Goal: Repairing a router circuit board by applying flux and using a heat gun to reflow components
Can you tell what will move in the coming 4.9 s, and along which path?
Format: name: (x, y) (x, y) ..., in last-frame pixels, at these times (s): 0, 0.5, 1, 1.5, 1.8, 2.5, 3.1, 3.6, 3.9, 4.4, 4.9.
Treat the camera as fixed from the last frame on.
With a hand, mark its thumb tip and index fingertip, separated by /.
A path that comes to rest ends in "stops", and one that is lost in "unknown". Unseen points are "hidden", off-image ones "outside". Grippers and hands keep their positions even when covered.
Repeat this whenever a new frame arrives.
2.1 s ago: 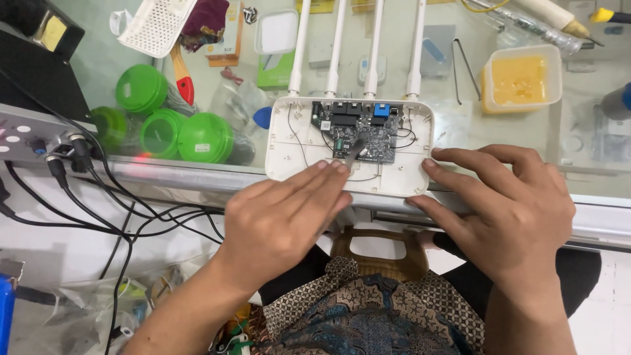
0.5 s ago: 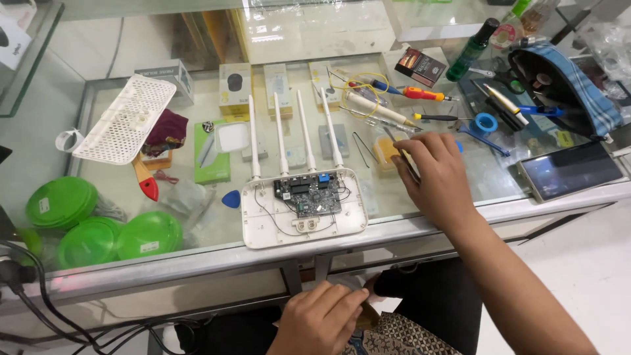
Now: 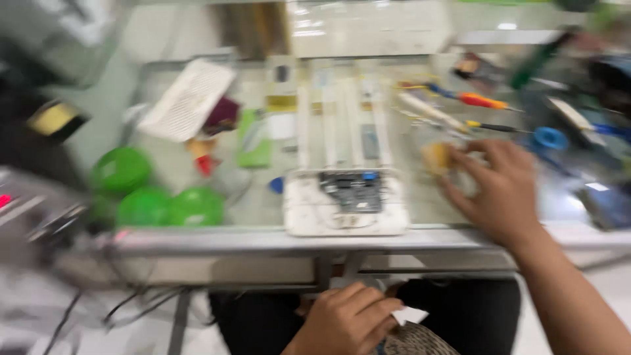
black hot air gun: hidden outside outside outside outside outside outside outside (47, 170) (280, 192) (281, 219)
flat metal spatula: (455, 163) hidden hidden hidden hidden hidden hidden hidden hidden hidden (454, 132)
left hand: (395, 314)/(399, 303) (264, 296)/(274, 281) (119, 269)/(115, 252) outside outside outside outside outside (101, 231)/(84, 221) (294, 264)/(251, 238) (284, 334)/(277, 329)

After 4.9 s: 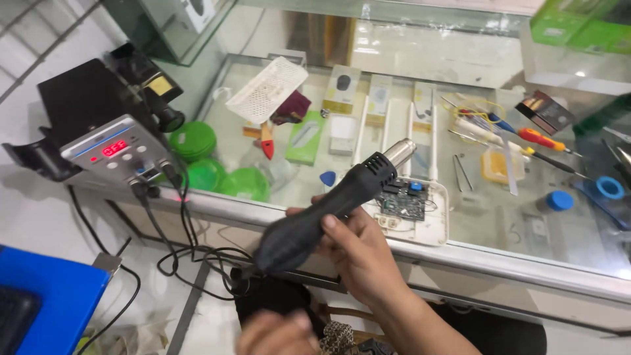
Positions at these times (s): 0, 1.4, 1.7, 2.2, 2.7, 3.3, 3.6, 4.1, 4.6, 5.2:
black hot air gun: (330, 210) (246, 190) (292, 87) (331, 115) (345, 122) (343, 124) (345, 127) (346, 132) (344, 133) (337, 134)
left hand: (317, 310)/(312, 304) (307, 186)/(307, 166) (338, 99)/(344, 98) (378, 133)/(385, 137) (393, 143)/(394, 150) (393, 148)/(395, 152) (397, 153)/(398, 155) (403, 160)/(404, 159) (403, 164)/(405, 161) (399, 166)/(403, 161)
right hand: (328, 219)/(314, 206) (456, 249)/(451, 227) (452, 262)/(474, 186) (439, 261)/(456, 184) (443, 257)/(456, 186) (444, 256)/(462, 181) stops

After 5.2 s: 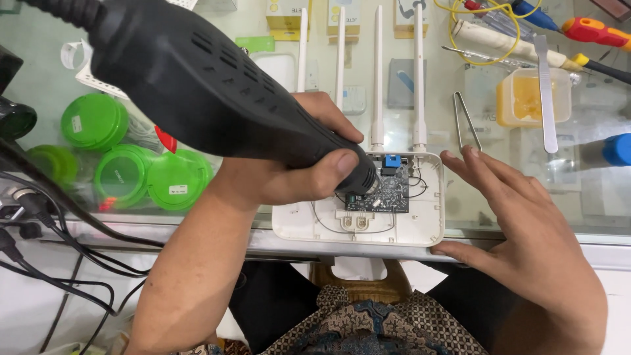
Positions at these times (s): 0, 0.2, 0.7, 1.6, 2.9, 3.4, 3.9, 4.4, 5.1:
black hot air gun: (242, 106) (246, 110) (251, 117) (230, 108) (203, 141) (206, 164) (267, 275) (283, 297) (191, 238)
metal tweezers: (464, 120) (464, 120) (464, 120) (464, 120) (452, 80) (423, 68) (424, 64) (445, 61) (440, 87)
left hand: (351, 159)/(358, 143) (353, 161)/(360, 144) (355, 166)/(364, 147) (334, 146)/(345, 135) (294, 153)/(310, 142) (305, 163)/(316, 147) (327, 278)/(319, 210) (323, 300)/(306, 244) (233, 223)/(250, 197)
right hand: (441, 251)/(466, 146) (441, 251)/(466, 146) (440, 251)/(465, 145) (435, 252)/(457, 150) (460, 96)/(454, 87) (438, 63)/(408, 31) (434, 70)/(416, 49) (455, 60)/(439, 46) (441, 98)/(439, 81)

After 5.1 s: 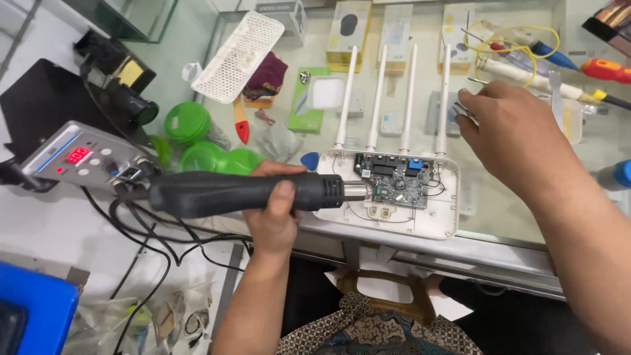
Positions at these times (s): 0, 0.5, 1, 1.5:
black hot air gun: (254, 193) (267, 174) (206, 180) (175, 227)
metal tweezers: (464, 111) (477, 119) stops
left hand: (285, 185)/(298, 174) (288, 165)/(298, 164) (179, 182)/(195, 152) (199, 192)/(113, 206)

